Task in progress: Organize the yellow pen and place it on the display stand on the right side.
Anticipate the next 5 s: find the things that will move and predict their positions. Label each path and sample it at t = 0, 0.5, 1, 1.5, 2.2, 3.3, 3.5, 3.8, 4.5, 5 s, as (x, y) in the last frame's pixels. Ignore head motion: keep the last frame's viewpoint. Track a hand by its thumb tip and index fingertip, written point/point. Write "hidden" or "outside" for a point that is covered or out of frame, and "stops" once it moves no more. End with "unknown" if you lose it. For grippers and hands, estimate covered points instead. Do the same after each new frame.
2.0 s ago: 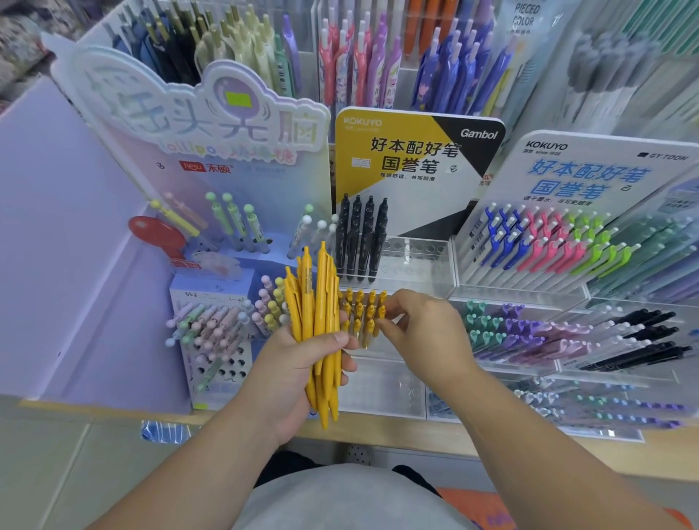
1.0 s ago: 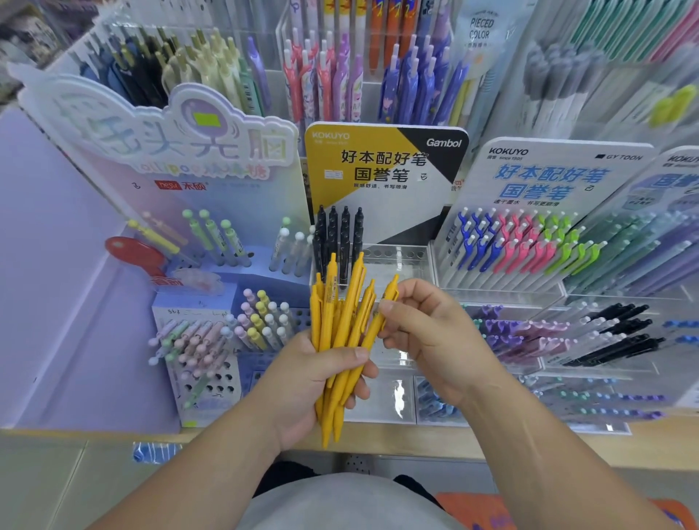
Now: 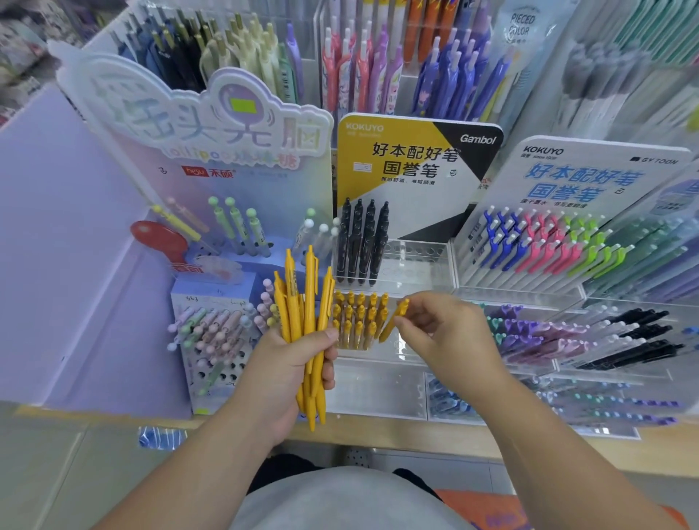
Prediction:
bunch of yellow pens: (306, 331) (308, 329) (317, 331) (353, 339) (326, 332) (321, 324) (324, 322) (325, 323) (358, 330) (328, 328)
yellow pen: (394, 320) (382, 330) (379, 334) hidden hidden hidden hidden hidden hidden hidden
yellow pen: hidden hidden hidden (379, 340) (414, 290) (400, 302) (395, 307) (394, 304) hidden hidden
yellow pen: hidden hidden hidden hidden hidden hidden hidden hidden (392, 328) (446, 295)
left hand: (335, 331)/(337, 335) (338, 330)/(340, 332) (346, 333)/(348, 334) (388, 364)/(386, 357) (366, 342)/(356, 335) (355, 318)/(352, 321) (346, 297)/(354, 315) (344, 302)/(354, 316) (402, 335)/(391, 345) (357, 301)/(360, 321)
right hand: (397, 321)/(400, 317) (383, 331)/(391, 339) (381, 335)/(382, 340) (401, 311)/(382, 307) (424, 283)/(422, 276) (404, 296)/(404, 294) (396, 303)/(401, 310) (394, 301)/(402, 308) (423, 299)/(404, 277) (467, 288)/(467, 277)

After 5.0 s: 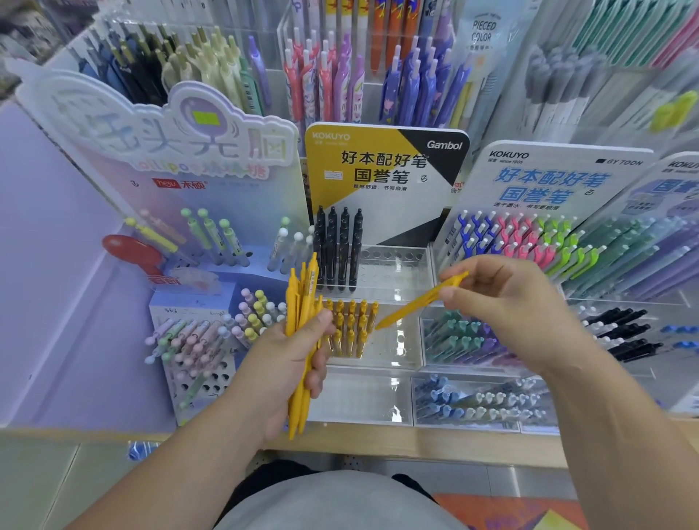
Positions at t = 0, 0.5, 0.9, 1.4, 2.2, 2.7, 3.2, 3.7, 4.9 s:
bunch of yellow pens: (303, 339) (294, 345) (288, 348) (298, 349) (335, 339) (307, 348) (299, 347) (304, 350) (313, 350)
yellow pen: (421, 302) (383, 322) (376, 322) (374, 327) hidden hidden hidden hidden hidden
yellow pen: hidden hidden hidden hidden (367, 331) (416, 308) (376, 339) (373, 342) hidden
left hand: (330, 310)/(336, 330) (303, 307)/(324, 331) (316, 328)/(309, 348) (333, 336)/(326, 341) (381, 337)/(367, 347) (331, 323)/(348, 328) (320, 320)/(339, 325) (327, 328)/(343, 328) (340, 327)/(346, 337)
right hand: (441, 295)/(440, 283) (388, 315)/(389, 302) (371, 320)/(380, 316) (370, 324)/(379, 318) (396, 297)/(376, 291) (426, 299)/(427, 298) (375, 337)/(379, 333) (367, 339)/(378, 343) (483, 257)/(474, 253)

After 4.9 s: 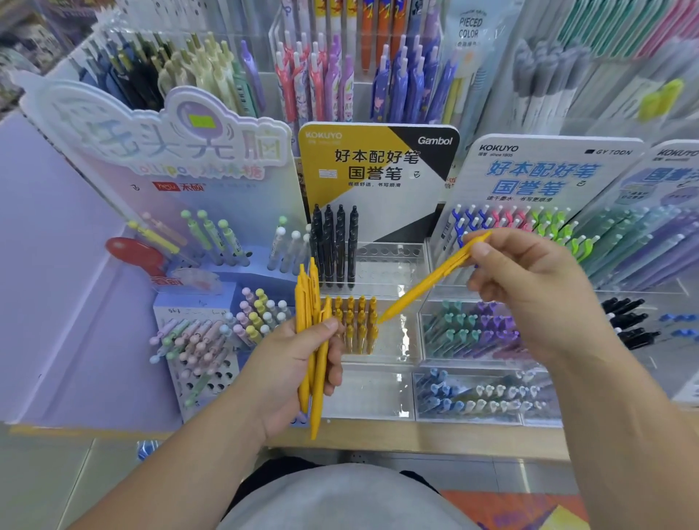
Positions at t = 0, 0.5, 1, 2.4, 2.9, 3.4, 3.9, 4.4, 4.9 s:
bunch of yellow pens: (311, 344) (305, 341) (302, 339) (315, 343) (306, 341) (310, 338) (310, 337) (333, 343) (327, 345)
yellow pen: (433, 278) (392, 300) (382, 306) hidden hidden hidden hidden hidden hidden
yellow pen: hidden hidden hidden (419, 299) (389, 310) (390, 313) (382, 320) hidden hidden
yellow pen: hidden hidden hidden hidden hidden hidden hidden (364, 330) (416, 311)
left hand: (338, 321)/(343, 332) (330, 317)/(338, 324) (327, 316)/(334, 323) (334, 326)/(353, 342) (322, 324)/(328, 330) (326, 321)/(333, 328) (329, 322)/(335, 328) (362, 336)/(368, 346) (345, 319)/(364, 342)
right hand: (475, 249)/(466, 246) (398, 287)/(397, 277) (381, 300)/(383, 300) (446, 274)/(446, 268) (392, 299)/(397, 287) (389, 307)/(393, 297) (375, 317)/(384, 306) (379, 304)/(373, 292) (435, 294)/(426, 285)

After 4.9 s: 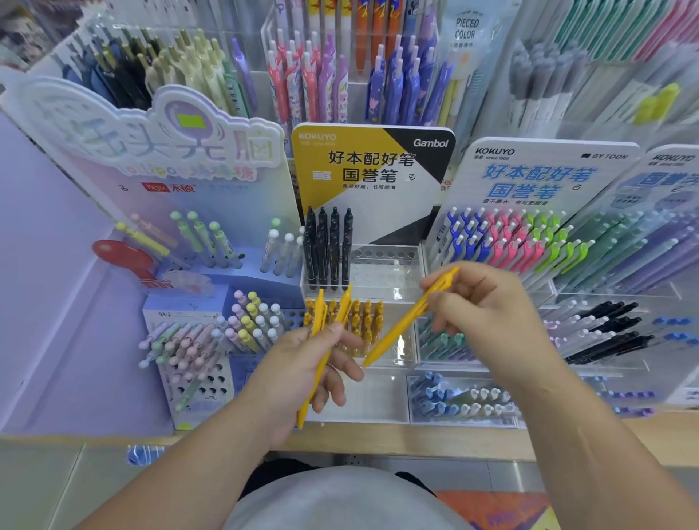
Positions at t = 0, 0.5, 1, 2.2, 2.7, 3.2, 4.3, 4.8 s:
bunch of yellow pens: (320, 350) (300, 352) (301, 352) hidden hidden hidden hidden hidden
yellow pen: (411, 316) (386, 327) (382, 335) hidden hidden hidden hidden hidden
yellow pen: hidden hidden hidden (364, 349) (393, 331) (407, 301) (397, 307) (390, 309)
yellow pen: hidden hidden hidden (333, 361) (330, 356) (313, 340) (298, 346) (298, 345)
left hand: (339, 324)/(358, 346) (312, 324)/(340, 332) (316, 323)/(334, 317) (363, 336)/(381, 350) (363, 330)/(372, 345) (314, 292)/(327, 331) (302, 302)/(316, 337) (305, 299)/(319, 336)
right hand: (430, 298)/(421, 289) (388, 324)/(388, 314) (383, 333)/(386, 328) (390, 320)/(388, 318) (428, 299)/(419, 298) (406, 292)/(411, 283) (396, 296)/(401, 285) (390, 321)/(400, 321)

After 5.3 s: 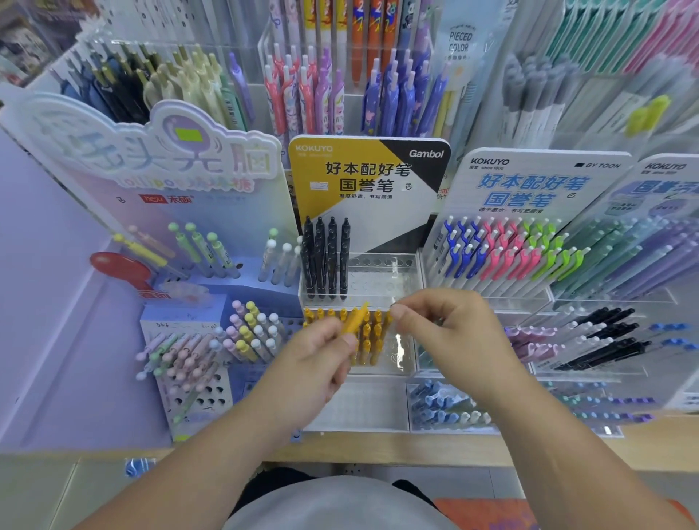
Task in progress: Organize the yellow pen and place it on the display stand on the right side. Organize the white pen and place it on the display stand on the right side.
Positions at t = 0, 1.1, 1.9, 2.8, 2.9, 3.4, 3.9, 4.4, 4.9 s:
yellow pen: (345, 333) (397, 326) (389, 330) hidden hidden hidden hidden hidden hidden
left hand: (348, 334)/(344, 358) (346, 344)/(335, 304) (345, 343)/(336, 304) outside outside outside outside outside outside
right hand: (393, 309)/(393, 318) (406, 325)/(402, 308) (393, 344)/(398, 331) outside outside outside outside outside outside

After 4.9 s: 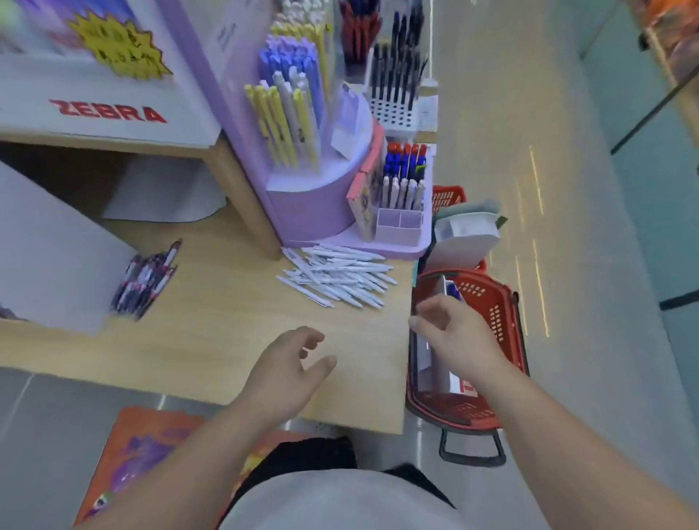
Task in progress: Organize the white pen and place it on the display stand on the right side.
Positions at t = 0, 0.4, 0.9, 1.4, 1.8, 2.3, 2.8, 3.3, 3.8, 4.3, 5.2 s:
bunch of white pens: (339, 276) (339, 276) (326, 274) (324, 277) (320, 280) (315, 284) (310, 297) (316, 297) (332, 294) (314, 286) (282, 295)
left hand: (333, 357)/(326, 340) (300, 287)/(286, 276) (320, 258)/(289, 259) (323, 278)/(291, 263) (301, 290)/(270, 289) (278, 293)/(278, 298) (296, 319)/(300, 314) (299, 293)/(301, 304) (292, 314)/(291, 310) (320, 269)/(325, 277) (291, 282)/(290, 284)
right hand: (409, 321)/(416, 315) (353, 269)/(360, 252) (335, 265)/(340, 245) (330, 283)/(347, 251) (327, 290)/(346, 258) (325, 297)/(337, 267) (319, 310)/(330, 287) (331, 314)/(339, 302) (344, 317)/(352, 309) (316, 313)/(310, 300) (278, 299)/(285, 288)

